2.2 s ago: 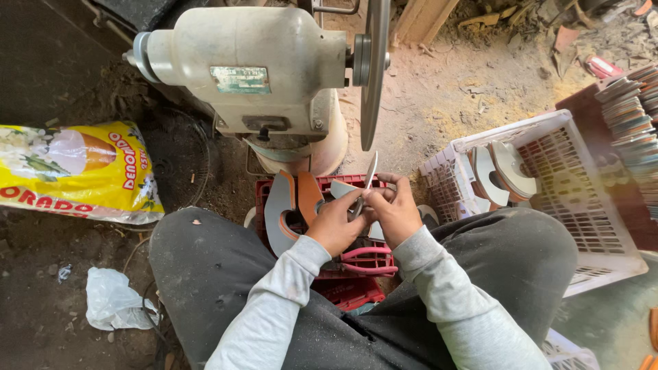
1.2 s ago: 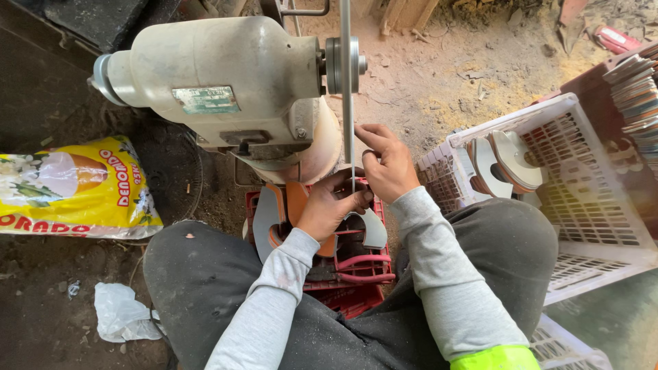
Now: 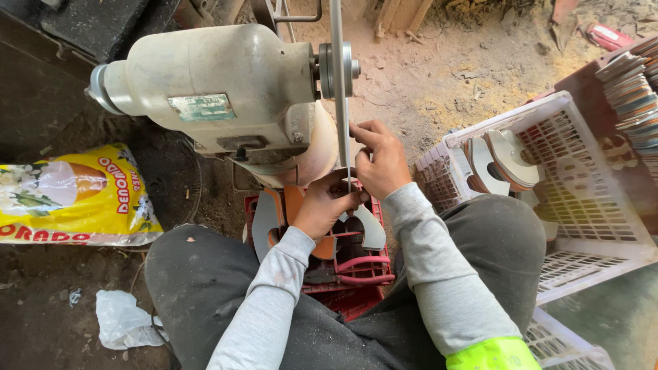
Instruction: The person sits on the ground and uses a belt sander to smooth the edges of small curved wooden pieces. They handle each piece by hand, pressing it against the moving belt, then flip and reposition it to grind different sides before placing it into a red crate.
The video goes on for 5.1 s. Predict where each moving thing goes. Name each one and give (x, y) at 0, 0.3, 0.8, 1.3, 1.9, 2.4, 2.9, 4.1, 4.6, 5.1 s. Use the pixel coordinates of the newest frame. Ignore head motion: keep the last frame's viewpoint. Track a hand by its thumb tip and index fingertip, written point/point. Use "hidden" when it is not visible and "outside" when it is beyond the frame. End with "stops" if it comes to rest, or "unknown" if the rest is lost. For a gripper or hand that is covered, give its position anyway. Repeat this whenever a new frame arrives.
grey curved wooden piece: (349, 159) (348, 174) (350, 153) (350, 170) (350, 154) (349, 161) (369, 215) (348, 180) (350, 170) (352, 182)
left hand: (367, 195)/(364, 176) (366, 227)/(361, 202) (364, 204)/(361, 185) (360, 216)/(361, 203) (365, 203)/(362, 186) (363, 203)/(361, 199) (404, 274)/(380, 245) (356, 211)/(366, 211) (352, 195)/(366, 190) (363, 225)/(358, 199)
right hand: (368, 151)/(349, 122) (370, 175)/(354, 157) (365, 151)/(355, 133) (369, 176)/(352, 143) (367, 160)/(353, 135) (366, 168)/(351, 137) (385, 220)/(374, 189) (375, 181)/(351, 162) (370, 164)/(350, 139) (384, 176)/(366, 172)

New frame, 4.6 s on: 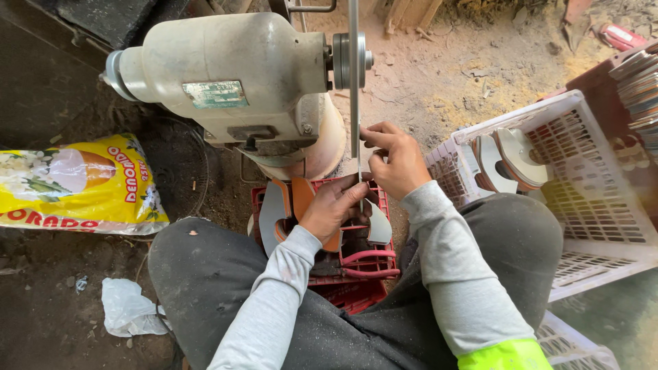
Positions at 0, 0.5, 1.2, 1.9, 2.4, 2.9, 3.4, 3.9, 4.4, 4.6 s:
grey curved wooden piece: (360, 161) (361, 174) (358, 182) (357, 164) (360, 179) (357, 168) (368, 190) (387, 164) (370, 153) (358, 162)
left hand: (362, 187)/(376, 182) (371, 217)/(366, 192) (363, 212)/(370, 203) (360, 184)/(370, 181) (367, 225)/(353, 191) (357, 192)/(368, 185) (344, 225)/(337, 189) (377, 226)/(357, 187) (375, 205)/(376, 184) (367, 194)/(371, 176)
right hand: (380, 156)/(361, 130) (394, 168)/(376, 164) (381, 172)/(360, 153) (378, 153)/(359, 127) (401, 177)/(383, 176) (376, 151)/(361, 135) (401, 162)/(385, 154) (397, 182)/(408, 169) (381, 147)/(371, 133) (374, 146)/(363, 121)

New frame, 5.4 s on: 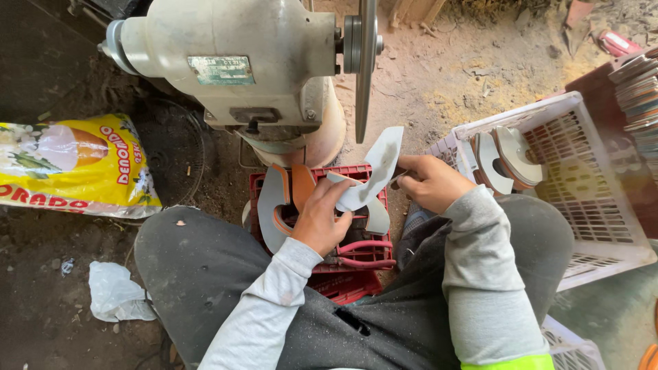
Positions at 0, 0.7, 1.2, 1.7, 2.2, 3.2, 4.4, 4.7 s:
grey curved wooden piece: (378, 173) (369, 135) (383, 187) (365, 195) (337, 186) (390, 194) stops
orange curved wooden piece: (302, 189) (302, 189) (302, 189) (302, 189) (308, 213) (375, 202) (366, 134) (381, 166)
left hand: (347, 212)/(350, 181) (372, 171)/(373, 167) (369, 234)/(362, 210) (351, 211)/(340, 193) (317, 182)/(309, 165) (345, 190)/(350, 184) (370, 170)/(373, 177) (366, 201)/(357, 171)
right hand: (401, 181)/(383, 171) (381, 139)/(363, 104) (399, 207)/(379, 182) (379, 187)/(371, 176) (342, 198)/(346, 182) (416, 178)/(405, 176) (383, 128)/(370, 103) (405, 153)/(390, 146)

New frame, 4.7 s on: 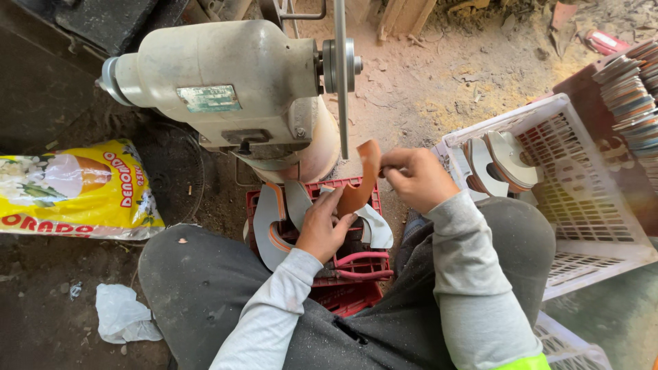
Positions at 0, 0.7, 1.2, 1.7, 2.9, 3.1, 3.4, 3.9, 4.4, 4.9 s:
orange curved wooden piece: (365, 179) (351, 163) (347, 147) (350, 165) (363, 190) (375, 191) (363, 185) (347, 159) (348, 170) (346, 163)
left hand: (353, 214)/(343, 185) (357, 205)/(352, 180) (352, 180)/(358, 170) (356, 211)/(358, 196) (359, 232)/(346, 211) (387, 251)/(375, 224) (365, 235)/(346, 177) (363, 177)/(360, 164) (369, 216)/(362, 195) (361, 181)/(363, 168)
right hand: (385, 167)/(370, 161) (369, 163)/(354, 152) (361, 138)/(346, 117) (367, 167)/(353, 155) (375, 210)/(366, 185) (377, 207)/(374, 179) (377, 179)/(374, 162) (367, 147)/(346, 119) (376, 174)/(353, 160) (363, 147)/(345, 123)

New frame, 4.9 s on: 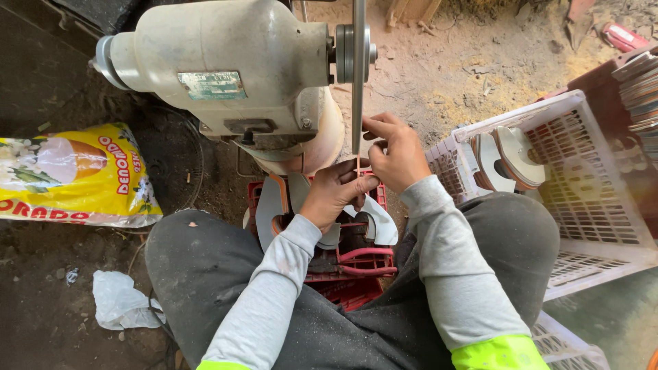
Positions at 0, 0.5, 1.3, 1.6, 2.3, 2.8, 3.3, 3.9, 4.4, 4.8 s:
orange curved wooden piece: (359, 161) (360, 183) (365, 182) (362, 162) (365, 185) (394, 176) (383, 161) (360, 167) (364, 148) (361, 167)
left hand: (375, 182)/(376, 167) (380, 235)/(365, 205) (381, 234)/(355, 198) (384, 213)/(373, 185) (376, 238)/(342, 208) (373, 219)/(367, 187) (378, 208)/(366, 176) (369, 207)/(372, 190) (371, 204)/(368, 177) (370, 211)/(371, 191)
right hand: (379, 145)/(360, 118) (391, 179)/(368, 169) (396, 184)/(374, 175) (380, 160)/(367, 148) (400, 194)/(385, 185) (405, 164)/(393, 155) (397, 146)/(388, 143) (378, 164)/(360, 136) (380, 156)/(366, 138) (381, 169)/(363, 144)

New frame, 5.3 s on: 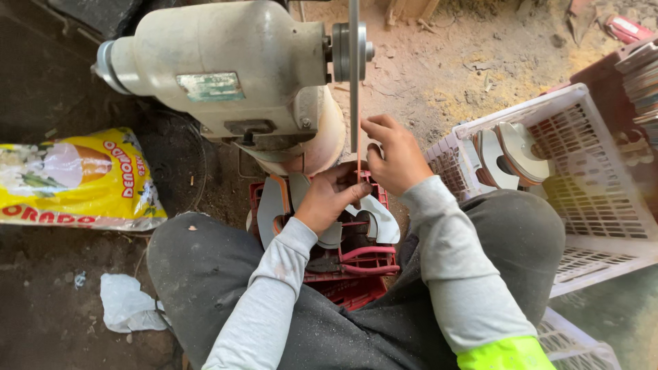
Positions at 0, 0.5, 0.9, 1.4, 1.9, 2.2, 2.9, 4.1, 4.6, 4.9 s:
orange curved wooden piece: (359, 146) (360, 166) (363, 147) (363, 149) (377, 168) (362, 140) (388, 206) (359, 160) (359, 155) (360, 165)
left hand: (368, 188)/(370, 172) (372, 218)/(374, 201) (372, 196)/(373, 178) (369, 199)/(373, 192) (376, 223)/(371, 198) (369, 180)/(372, 170) (413, 264)/(391, 237) (365, 189)/(375, 179) (368, 183)/(375, 172) (367, 194)/(374, 182)
right hand: (374, 147)/(360, 121) (379, 177)/(361, 154) (378, 156)/(365, 131) (378, 164)/(363, 129) (399, 180)/(379, 154) (378, 149)/(362, 113) (404, 207)/(391, 183) (382, 158)/(362, 130) (379, 150)/(360, 131) (382, 164)/(362, 143)

